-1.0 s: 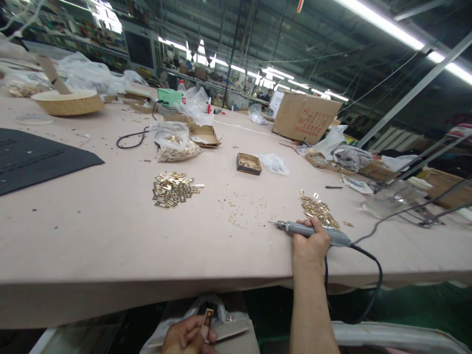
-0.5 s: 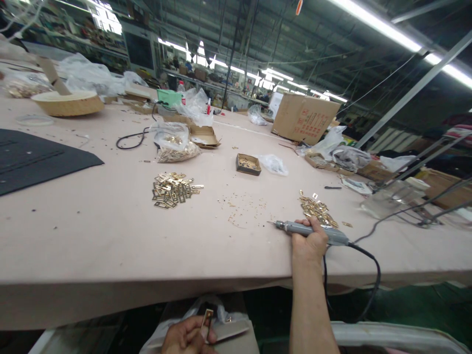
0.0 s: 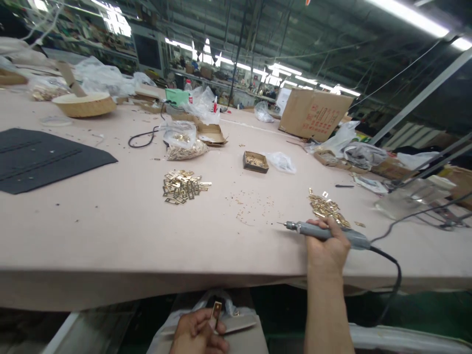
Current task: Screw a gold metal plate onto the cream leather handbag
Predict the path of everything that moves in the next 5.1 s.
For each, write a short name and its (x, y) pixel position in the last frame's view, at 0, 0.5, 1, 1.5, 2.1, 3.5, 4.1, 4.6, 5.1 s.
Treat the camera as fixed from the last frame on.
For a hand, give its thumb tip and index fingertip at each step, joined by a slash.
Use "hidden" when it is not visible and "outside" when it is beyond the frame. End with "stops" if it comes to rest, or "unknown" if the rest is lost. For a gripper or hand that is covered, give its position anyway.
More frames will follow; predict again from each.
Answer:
grey electric screwdriver: (329, 234) (285, 305) (273, 312) (260, 331) (267, 321) (267, 317) (266, 332) stops
right hand: (329, 218)/(337, 223) (267, 294)/(271, 290) (245, 300)/(251, 295) (223, 322)/(228, 320) (236, 310)/(242, 306) (238, 309)/(243, 304) (233, 320)/(239, 313) stops

